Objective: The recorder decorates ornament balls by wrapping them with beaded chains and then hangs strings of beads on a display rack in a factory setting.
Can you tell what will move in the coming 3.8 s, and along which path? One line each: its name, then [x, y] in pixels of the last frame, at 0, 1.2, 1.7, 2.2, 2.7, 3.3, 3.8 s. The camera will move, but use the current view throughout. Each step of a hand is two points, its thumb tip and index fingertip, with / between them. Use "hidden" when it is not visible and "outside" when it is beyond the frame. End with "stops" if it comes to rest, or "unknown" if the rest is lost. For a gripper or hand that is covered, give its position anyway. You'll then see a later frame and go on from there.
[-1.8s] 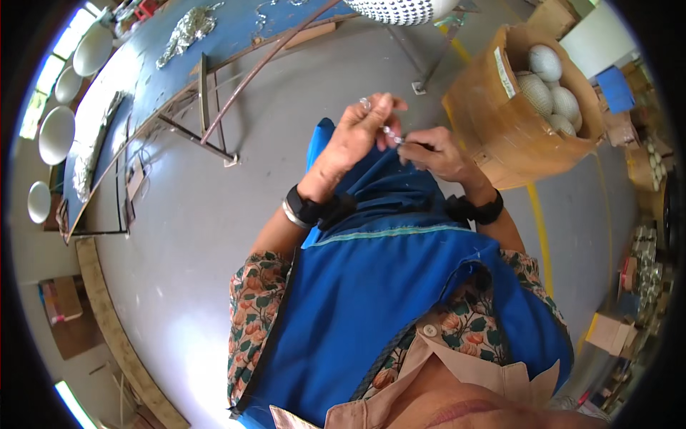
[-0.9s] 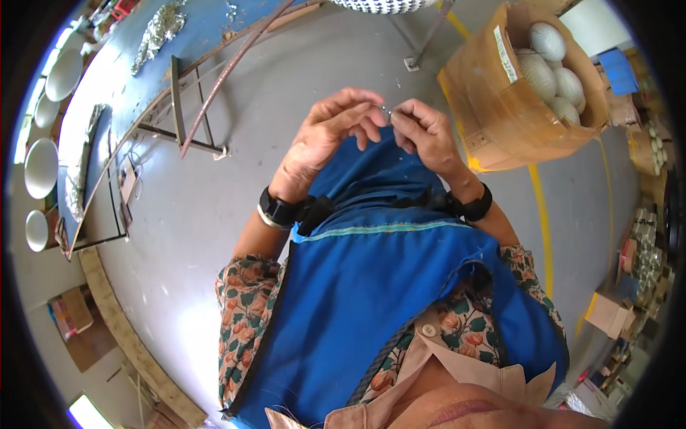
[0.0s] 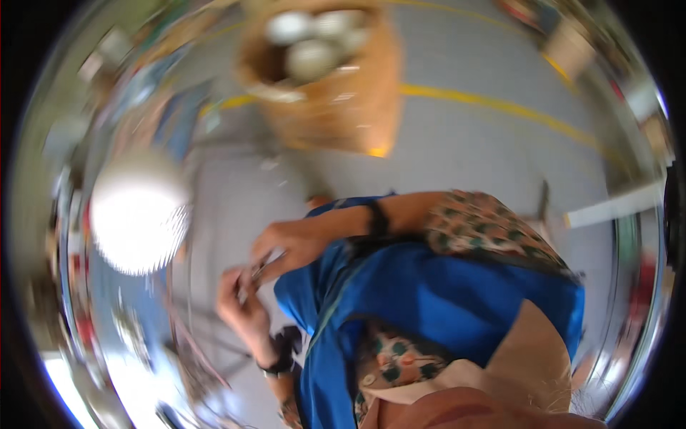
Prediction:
large white ornament ball with silver beads: [140, 212] [157, 177] [150, 182] [149, 188] [150, 186] [153, 184] [160, 182]
silver bead chain: [257, 268] [212, 199] [215, 193] [215, 197] [216, 193] [217, 193] [240, 174]
left hand: [245, 271]/[247, 269] [154, 189]/[114, 202] [163, 188]/[118, 201] [172, 189]/[124, 202] [175, 187]/[127, 198] [174, 179]/[127, 199] [170, 180]/[123, 204]
right hand: [271, 282]/[261, 274] [149, 186]/[151, 189] [169, 178]/[172, 182] [176, 176]/[176, 182] [181, 174]/[180, 180] [174, 176]/[175, 179] [223, 172]/[231, 179]

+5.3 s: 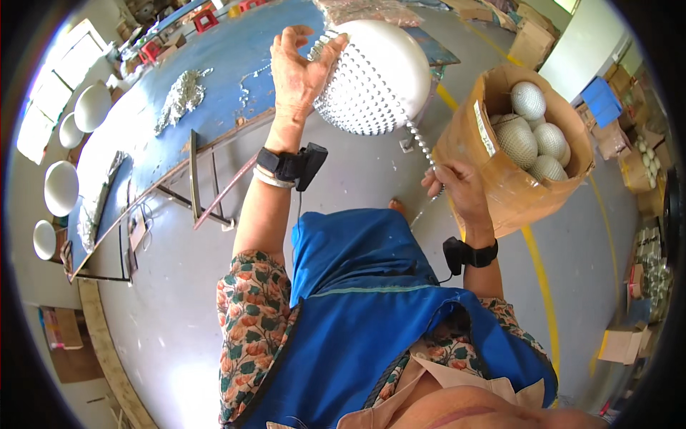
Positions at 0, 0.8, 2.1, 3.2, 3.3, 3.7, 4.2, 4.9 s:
silver bead chain: [424, 150] [441, 158] [418, 152] [445, 151] [448, 151] [433, 170] [443, 135] [446, 149]
left hand: [346, 47]/[309, 36] [333, 60]/[299, 48] [336, 65]/[310, 51] [323, 55]/[290, 49] [322, 53]/[296, 50] [332, 65]/[298, 50] [312, 48]/[293, 55] [327, 60]/[296, 56]
right hand: [437, 167]/[429, 173] [460, 185]/[452, 200] [426, 165]/[417, 179] [477, 186]/[469, 204] [479, 186]/[470, 204] [458, 210]/[455, 232] [471, 162]/[462, 181] [474, 186]/[467, 202]

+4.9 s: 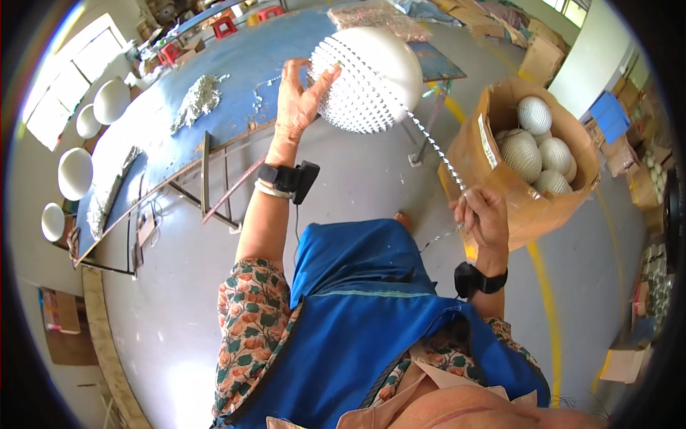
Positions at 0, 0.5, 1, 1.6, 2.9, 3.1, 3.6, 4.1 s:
large white ornament ball with silver beads: [366, 79] [370, 84] [370, 87] [371, 92] [375, 91] [371, 88] [377, 91] [374, 85]
silver bead chain: [442, 156] [434, 164] [438, 159] [431, 161] [437, 165] [430, 161] [437, 177] [432, 165]
left hand: [334, 71]/[308, 67] [344, 81]/[313, 63] [342, 77]/[313, 66] [346, 85]/[312, 71] [355, 83]/[317, 65] [349, 72]/[311, 54] [370, 95]/[323, 60] [345, 60]/[307, 49]
right hand: [468, 190]/[461, 206] [455, 197]/[452, 215] [459, 186]/[454, 204] [451, 188]/[448, 208] [454, 205]/[448, 220] [446, 190]/[440, 207] [453, 216]/[447, 231] [449, 198]/[441, 216]

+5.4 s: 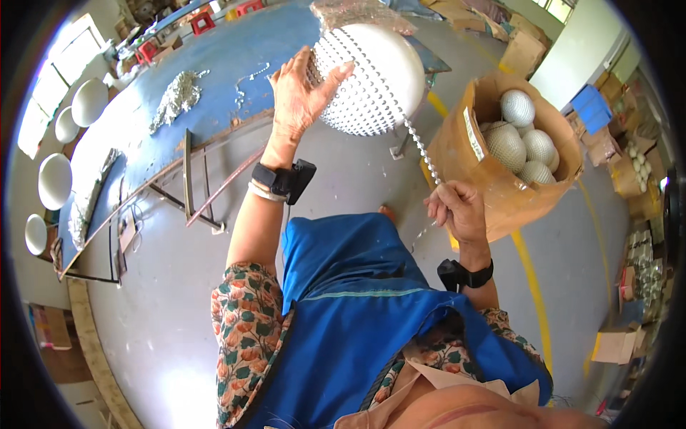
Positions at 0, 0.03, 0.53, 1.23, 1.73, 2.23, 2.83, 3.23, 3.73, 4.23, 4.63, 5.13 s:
silver bead chain: [424, 154] [424, 152] [431, 149] [441, 164] [436, 141] [433, 146] [456, 123] [433, 140] [426, 133] [426, 144] [423, 141] [429, 152]
left hand: [351, 73]/[307, 51] [349, 70]/[307, 52] [320, 48]/[310, 55] [337, 59]/[310, 54] [347, 68]/[304, 52] [329, 51]/[311, 60] [346, 74]/[308, 63] [334, 63]/[298, 65] [325, 51]/[298, 69] [351, 82]/[308, 69] [346, 75]/[304, 63] [348, 71]/[298, 60]
right hand: [444, 183]/[438, 202] [442, 179]/[437, 199] [452, 176]/[446, 191] [469, 209]/[462, 224] [462, 171]/[455, 190] [457, 179]/[451, 197] [484, 151]/[476, 170] [456, 162]/[449, 181] [445, 152]/[437, 171] [441, 172]/[436, 188] [439, 170]/[431, 175] [451, 186]/[445, 196]

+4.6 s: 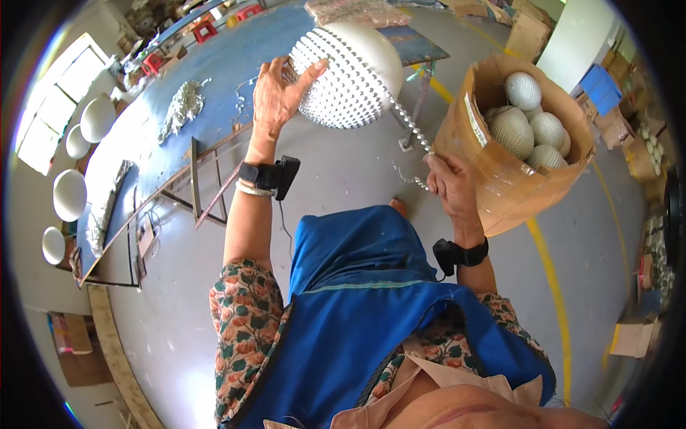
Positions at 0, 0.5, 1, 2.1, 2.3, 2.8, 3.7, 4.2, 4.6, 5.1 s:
silver bead chain: [414, 129] [417, 140] [403, 139] [415, 132] [420, 140] [413, 143] [419, 143] [410, 146] [403, 132] [400, 123]
left hand: [324, 70]/[287, 64] [325, 66]/[281, 62] [327, 68]/[293, 67] [324, 64]/[294, 74] [325, 65]/[293, 72] [309, 49]/[292, 61] [315, 48]/[295, 61] [327, 67]/[293, 58] [309, 52]/[284, 60] [320, 62]/[300, 70]
right hand: [433, 157]/[426, 164] [444, 173]/[438, 184] [425, 171]/[414, 169] [436, 154]/[433, 166] [441, 162]/[438, 175] [437, 174]/[435, 188] [440, 174]/[435, 186] [427, 177]/[421, 187] [418, 154]/[413, 161] [411, 140]/[406, 148]

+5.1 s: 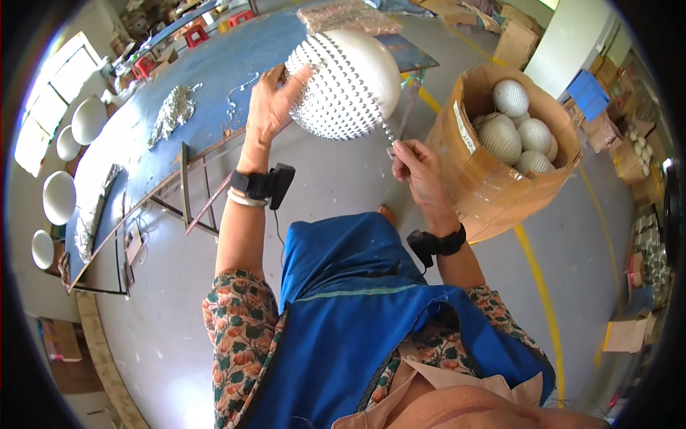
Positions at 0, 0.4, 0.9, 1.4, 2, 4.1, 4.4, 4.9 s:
silver bead chain: [387, 129] [385, 120] [380, 110] [371, 103] [374, 108] hidden hidden hidden
silver bead chain: [235, 90] [235, 90] [235, 90] [235, 90] [235, 90] [235, 90] [155, 60] [289, 230]
left hand: [310, 67]/[290, 76] [310, 69]/[282, 70] [295, 57]/[279, 71] [284, 48]/[286, 72] [293, 53]/[280, 68] [199, 100]/[204, 105] [135, 45]/[143, 44] [285, 168]/[301, 151]
right hand: [399, 145]/[393, 153] [399, 134]/[392, 141] [395, 118]/[385, 119] [383, 112]/[377, 112] [387, 114]/[383, 117] [425, 190]/[425, 201] [404, 186]/[405, 197] [316, 193]/[297, 140]

